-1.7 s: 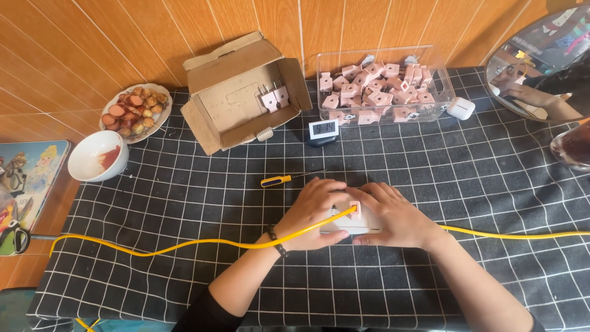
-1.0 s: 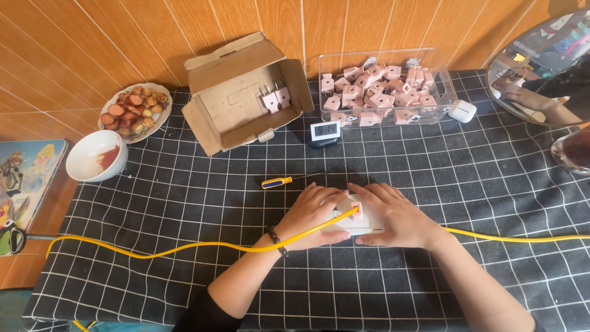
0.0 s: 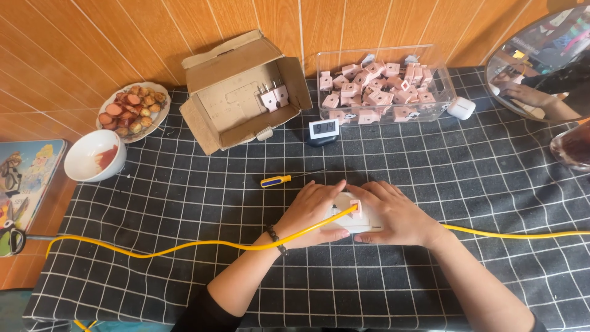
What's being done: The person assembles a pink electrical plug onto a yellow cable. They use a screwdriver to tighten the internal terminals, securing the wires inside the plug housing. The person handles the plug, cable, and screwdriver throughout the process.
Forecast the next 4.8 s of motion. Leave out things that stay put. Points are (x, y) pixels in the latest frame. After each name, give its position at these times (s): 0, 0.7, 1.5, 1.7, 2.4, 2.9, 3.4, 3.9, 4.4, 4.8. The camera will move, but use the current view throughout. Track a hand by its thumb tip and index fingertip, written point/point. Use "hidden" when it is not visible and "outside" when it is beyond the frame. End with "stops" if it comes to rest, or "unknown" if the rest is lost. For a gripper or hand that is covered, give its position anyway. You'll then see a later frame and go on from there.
white socket box: (349, 216) (350, 215) (350, 212) (353, 214) (497, 155) stops
yellow cable: (201, 243) (201, 243) (201, 239) (198, 237) (198, 224) (205, 217) (213, 212) (216, 251) (218, 261) (219, 251)
yellow-handled screwdriver: (288, 178) (288, 178) (288, 178) (288, 178) (288, 178) (288, 178) (288, 178) (288, 178) (287, 175) (309, 185)
pink plug housing: (356, 207) (356, 207) (355, 206) (342, 199) (329, 175) (352, 189) (369, 194) (372, 195) (380, 187) (377, 185)
yellow socket power cord: (516, 236) (516, 236) (516, 236) (516, 236) (576, 219) (547, 202) stops
left hand: (346, 233)/(348, 188) (346, 233)/(348, 184) (357, 238)/(375, 213) (350, 227)/(360, 201) (341, 206)/(336, 174) (360, 242)/(366, 194) (345, 225)/(360, 210) (351, 235)/(353, 227) (291, 186)/(299, 171) (303, 180)/(307, 168)
right hand: (355, 241)/(349, 189) (355, 240)/(348, 190) (355, 242)/(353, 198) (355, 243)/(354, 196) (471, 164)/(526, 169) (385, 177)/(384, 172) (370, 190)/(360, 195) (378, 185)/(359, 189) (390, 176)/(359, 179) (390, 176)/(363, 171)

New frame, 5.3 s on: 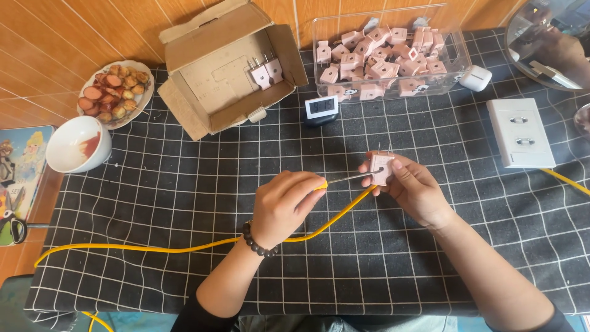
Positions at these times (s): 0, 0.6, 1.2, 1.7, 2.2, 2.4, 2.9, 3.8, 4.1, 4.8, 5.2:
left hand: (322, 191)/(327, 181) (323, 191)/(329, 183) (321, 186)/(331, 178) (313, 176)/(328, 180) (310, 172)/(318, 175) (315, 178)/(322, 166) (315, 178)/(323, 173) (314, 175)/(319, 178) (315, 176)/(321, 177) (321, 181)/(325, 167) (323, 184)/(326, 165)
right hand: (394, 161)/(366, 154) (385, 168)/(370, 155) (380, 172)/(380, 157) (379, 171)/(380, 154) (370, 173)/(372, 160) (374, 171)/(375, 158) (373, 173)/(377, 161) (370, 173)/(373, 162) (369, 175)/(371, 164) (370, 174)/(372, 163) (370, 174)/(375, 159)

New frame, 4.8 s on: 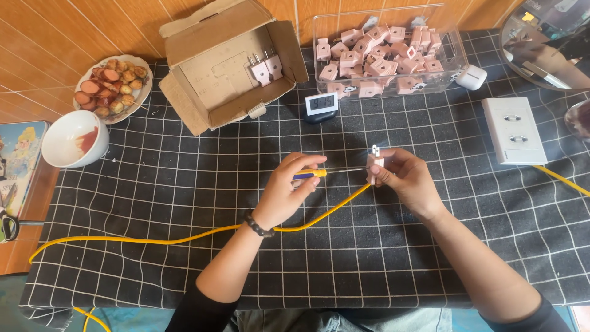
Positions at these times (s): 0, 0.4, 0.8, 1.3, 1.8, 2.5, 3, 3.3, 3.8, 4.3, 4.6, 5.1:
yellow cable: (207, 233) (209, 230) (211, 231) (211, 232) (211, 229) (211, 227) (211, 227) (210, 227) (208, 225) (209, 224) stops
yellow-handled screwdriver: (323, 172) (324, 173) (320, 176) (334, 211) (336, 209) (336, 206) (335, 205) (331, 189) (324, 172) (326, 176) (324, 178) (322, 179)
pink plug housing: (374, 169) (379, 167) (381, 167) (382, 168) (437, 141) (419, 153) (421, 153) stops
metal plug prong: hidden hidden hidden hidden (392, 159) (391, 155) (389, 159) (386, 158) (380, 163) (381, 165) (376, 171) (375, 171)
metal plug prong: hidden hidden hidden hidden (387, 158) (386, 154) (383, 156) (381, 157) (375, 157) (373, 163) stops
left hand: (320, 176)/(324, 162) (322, 179)/(326, 160) (312, 167)/(319, 172) (336, 213)/(342, 200) (335, 211)/(342, 197) (334, 208)/(341, 194) (333, 208)/(340, 193) (335, 193)/(336, 176) (322, 180)/(325, 168) (321, 179)/(330, 172) (314, 171)/(321, 173) (314, 168)/(319, 180)
right hand: (369, 170)/(370, 158) (369, 169)/(373, 155) (371, 162)/(372, 157) (380, 157)/(372, 151) (426, 128)/(427, 128) (404, 150)/(416, 138) (395, 150)/(385, 151) (390, 155)/(387, 149) (385, 160)/(385, 157) (381, 164)/(380, 162) (378, 169)/(379, 165) (377, 169)/(377, 164)

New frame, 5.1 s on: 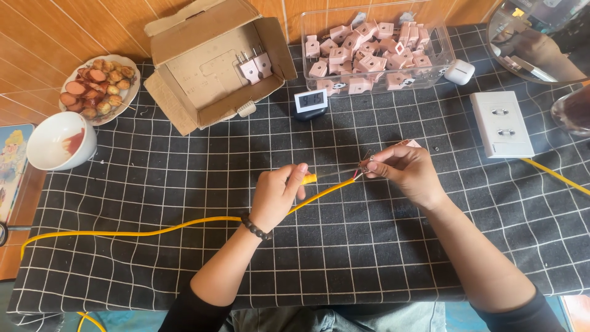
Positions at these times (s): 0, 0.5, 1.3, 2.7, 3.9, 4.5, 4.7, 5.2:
yellow cable: (199, 220) (197, 222) (198, 221) (200, 222) (194, 215) (190, 209) stops
yellow-handled screwdriver: (313, 177) (324, 196) (327, 200) (311, 175) (315, 184) (330, 204) (332, 207) (333, 208)
metal plug prong: (366, 167) (368, 162) (368, 157) (367, 167) (364, 166) (345, 190) (343, 196) (345, 207)
left hand: (305, 166)/(310, 178) (318, 198)/(320, 187) (320, 200)/(324, 189) (301, 170)/(310, 165) (315, 188)/(315, 178) (329, 196)/(341, 191) (329, 200)/(344, 197) (333, 202)/(343, 201)
right hand: (368, 165)/(368, 161) (375, 155)/(376, 154) (373, 158)/(364, 155) (366, 166)/(364, 168) (371, 161)/(370, 160) (348, 194)/(342, 186) (343, 203)/(339, 194) (391, 158)/(397, 145)

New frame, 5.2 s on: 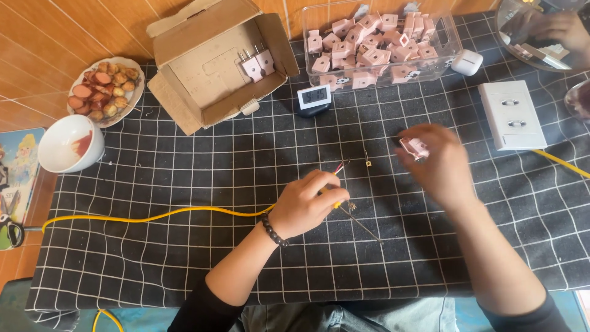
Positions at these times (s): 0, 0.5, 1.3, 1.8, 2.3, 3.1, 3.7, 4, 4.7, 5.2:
yellow-handled screwdriver: (337, 205) (337, 202) (336, 208) (331, 204) (332, 204) (334, 201) (321, 173) stops
pink plug housing half: hidden (439, 137) (357, 196) (358, 195) (393, 161) hidden hidden hidden hidden hidden
metal plug prong: (349, 203) (347, 203) (353, 198) (348, 194) (348, 194) (376, 159) stops
left hand: (336, 198)/(346, 197) (333, 198)/(343, 197) (340, 198)/(348, 197) (334, 194)/(342, 193) (332, 194)/(342, 194) (335, 200)/(340, 196) (320, 179)/(325, 166) (318, 178)/(324, 168) (315, 175)/(324, 169) (314, 174)/(323, 161)
right hand: (395, 153)/(401, 139) (418, 127)/(425, 121) (342, 208)/(349, 219) (349, 200)/(366, 207) (384, 163)/(394, 155) (382, 162)/(374, 160) (382, 158)/(379, 158) (382, 163)/(377, 162) stops

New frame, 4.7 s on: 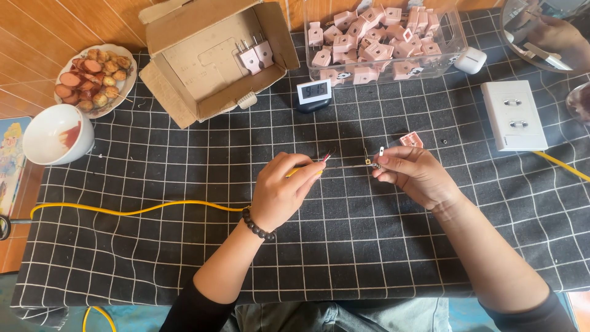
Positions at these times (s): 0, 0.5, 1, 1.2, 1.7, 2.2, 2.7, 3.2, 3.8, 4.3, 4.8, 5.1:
metal plug prong: (378, 159) (377, 158) (374, 160) (375, 158) (376, 157) (374, 158) (378, 155) (374, 161) (360, 189) stops
left hand: (315, 172)/(324, 166) (313, 171)/(323, 158) (310, 167)/(317, 161) (316, 173)/(321, 160) (317, 172)/(322, 161) (313, 168)/(319, 164) (318, 171)/(323, 169) (311, 166)/(318, 170) (301, 160)/(310, 164) stops
right hand: (381, 161)/(376, 160) (378, 161)/(378, 158) (374, 163)/(375, 159) (376, 162)/(377, 156) (377, 160)/(378, 155) (376, 160)/(377, 155) (379, 158)/(380, 152) (375, 161)/(376, 155) (356, 194)/(351, 189) (360, 186)/(360, 181) (364, 164)/(372, 155) (368, 161)/(369, 157)

